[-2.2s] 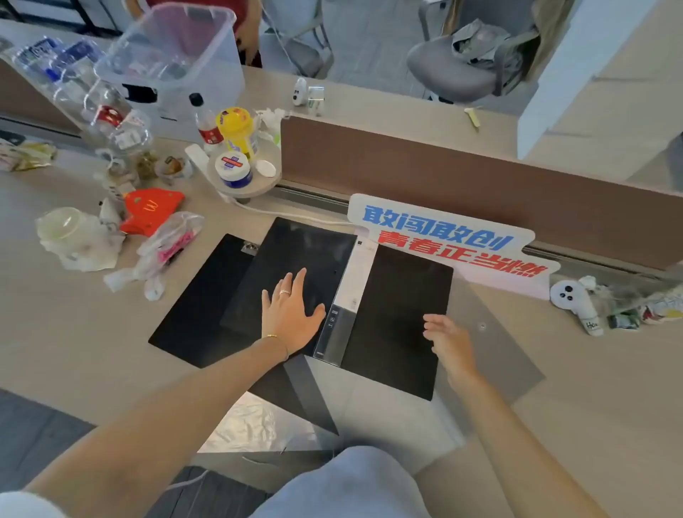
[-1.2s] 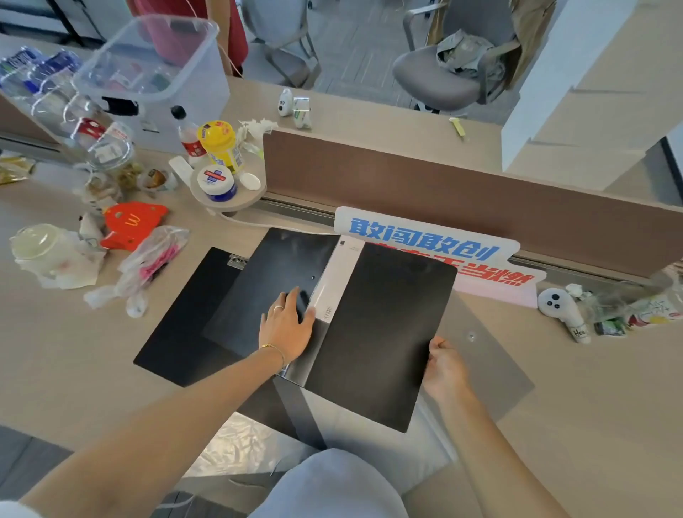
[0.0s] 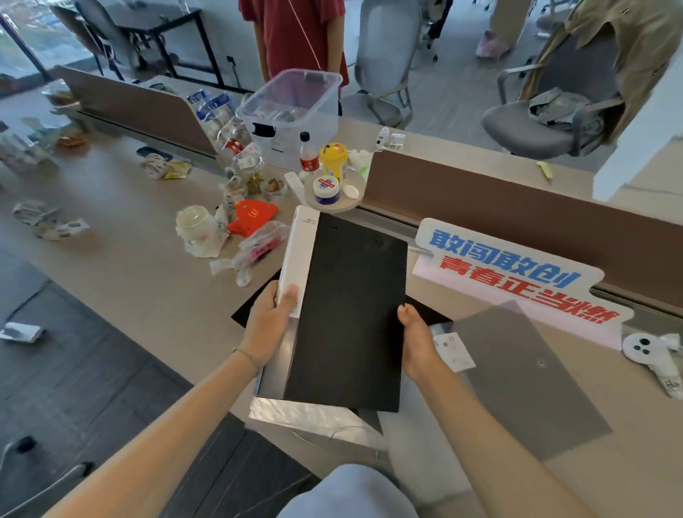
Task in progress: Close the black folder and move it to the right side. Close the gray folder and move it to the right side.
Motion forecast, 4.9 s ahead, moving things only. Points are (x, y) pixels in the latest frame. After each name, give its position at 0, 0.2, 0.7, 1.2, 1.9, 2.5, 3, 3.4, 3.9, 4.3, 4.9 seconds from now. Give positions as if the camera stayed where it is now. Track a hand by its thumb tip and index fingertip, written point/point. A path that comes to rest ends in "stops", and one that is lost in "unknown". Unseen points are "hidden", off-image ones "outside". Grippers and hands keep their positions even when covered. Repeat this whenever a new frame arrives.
black folder: (339, 310) (366, 314) (518, 370) (665, 481) outside stops
translucent gray folder: (496, 390) (496, 390) (496, 390) (496, 390) (496, 390) (496, 390) (496, 390) (498, 399) (502, 390) (518, 376) (491, 333)
left hand: (295, 288)/(299, 295) (326, 294)/(325, 308) (472, 327)/(469, 326) (600, 436)/(599, 423) (626, 462)/(624, 460) (622, 409)/(635, 406) (461, 359)/(472, 347) (438, 344)/(441, 328) (459, 330)/(467, 307) (483, 277)/(474, 264) (436, 269)/(449, 250)
right hand: (397, 308)/(397, 303) (427, 324)/(432, 307) (571, 392)/(592, 371) outside outside outside (583, 462)/(576, 427) (532, 486)/(528, 467) (551, 462)/(545, 441) (579, 425)/(556, 413) (511, 376)/(496, 373)

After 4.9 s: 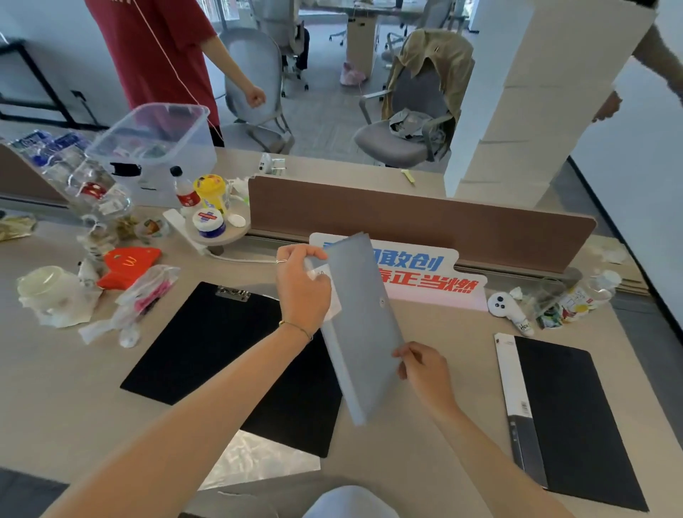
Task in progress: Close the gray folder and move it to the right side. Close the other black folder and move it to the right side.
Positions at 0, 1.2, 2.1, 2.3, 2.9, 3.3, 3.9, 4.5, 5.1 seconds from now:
translucent gray folder: (361, 326) (381, 322) (574, 397) (576, 406) (558, 408) stops
left hand: (320, 279)/(326, 259) (339, 301)/(290, 257) (526, 377)/(512, 345) (530, 389)/(522, 357) (516, 392)/(519, 367) (504, 373)/(505, 353) (415, 349)/(412, 322) (258, 365)/(252, 343) (177, 370)/(174, 356)
right hand: (406, 357)/(394, 359) (435, 298)/(435, 306) (629, 408)/(648, 383) (626, 416)/(642, 393) (595, 420)/(610, 407) (608, 393)/(618, 373) (488, 357)/(490, 330) (335, 358)/(333, 338) (242, 375)/(248, 347)

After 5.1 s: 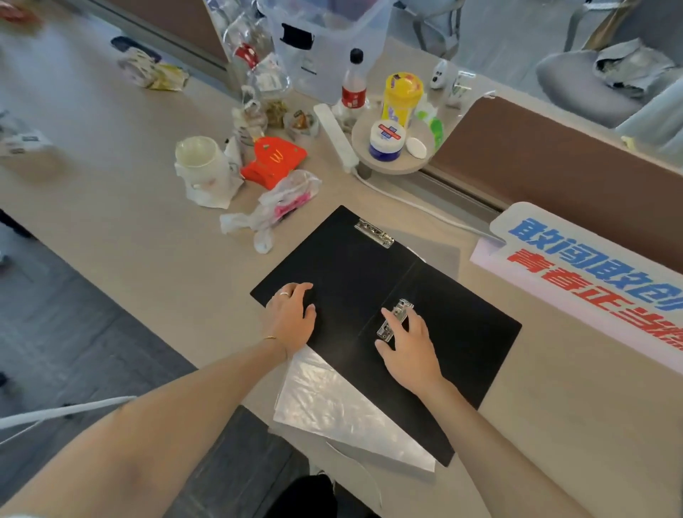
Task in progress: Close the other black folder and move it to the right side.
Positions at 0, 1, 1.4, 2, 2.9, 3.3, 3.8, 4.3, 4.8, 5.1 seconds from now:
black folder: (379, 315) (387, 313) (424, 354) (427, 347) (438, 354) (512, 371) outside outside outside outside
left hand: (311, 303)/(308, 284) (288, 251)/(291, 231) (411, 316)/(419, 302) (405, 333)/(404, 316) (430, 318)/(435, 313) (494, 330)/(502, 317) outside outside outside outside
right hand: (377, 339)/(387, 308) (380, 336)/(388, 313) (445, 300)/(425, 323) (502, 390)/(505, 365) (508, 397)/(507, 378) (619, 414)/(635, 392) outside outside outside outside

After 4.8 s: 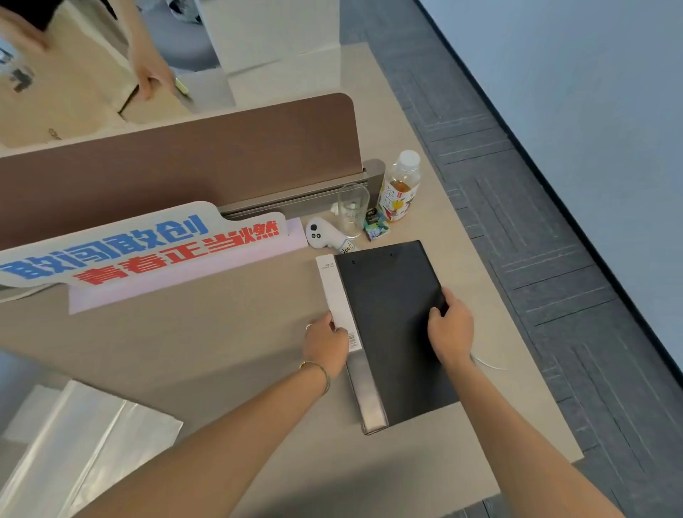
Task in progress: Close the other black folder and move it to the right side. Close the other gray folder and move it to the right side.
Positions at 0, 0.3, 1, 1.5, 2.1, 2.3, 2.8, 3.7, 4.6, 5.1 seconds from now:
black folder: (387, 333) (390, 334) (409, 321) stops
translucent gray folder: (64, 433) (64, 433) (64, 433) (64, 433) (121, 419) (135, 407) (136, 398) (197, 377) (222, 373) (215, 374)
left hand: (336, 336)/(347, 334) (334, 332)/(342, 314) (193, 379)/(191, 343) outside outside outside outside outside/(84, 497) (131, 418)/(112, 393) (106, 412)/(100, 408)
right hand: (435, 312)/(441, 291) (435, 312)/(440, 290) (282, 350)/(269, 317) (123, 440)/(103, 408) (141, 481)/(156, 435) (123, 483)/(139, 430) (156, 486)/(157, 465) (205, 424)/(213, 398) (232, 426)/(223, 389) (236, 421)/(223, 390)

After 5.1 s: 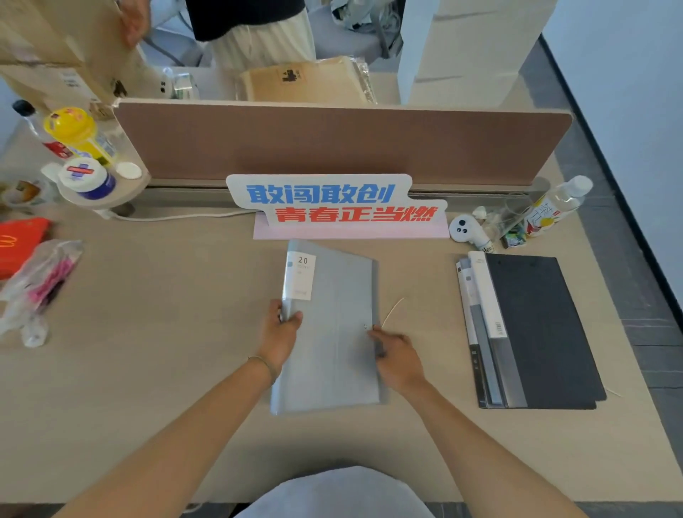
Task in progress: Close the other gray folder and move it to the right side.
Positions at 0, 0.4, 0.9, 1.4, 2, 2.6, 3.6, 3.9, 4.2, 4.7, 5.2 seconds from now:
translucent gray folder: (329, 326) (392, 321) (545, 328) (538, 328) (530, 331) (497, 343) (432, 274) (390, 282) (388, 283) (387, 284) (399, 283)
left hand: (298, 316)/(294, 312) (356, 298)/(351, 295) (488, 306)/(484, 300) (485, 308)/(484, 300) (495, 314)/(482, 309) (475, 322)/(460, 298) (385, 273)/(381, 259) (356, 265)/(346, 261) (362, 263)/(343, 268) (352, 270)/(330, 271) (360, 258)/(338, 240)
right hand: (381, 359)/(367, 333) (440, 326)/(433, 331) (598, 320)/(594, 314) (582, 326)/(575, 319) (565, 333)/(563, 319) (538, 347)/(526, 350) (517, 232)/(474, 246) (447, 243)/(431, 253) (430, 258)/(431, 258) (425, 260)/(425, 264) (430, 256)/(432, 241)

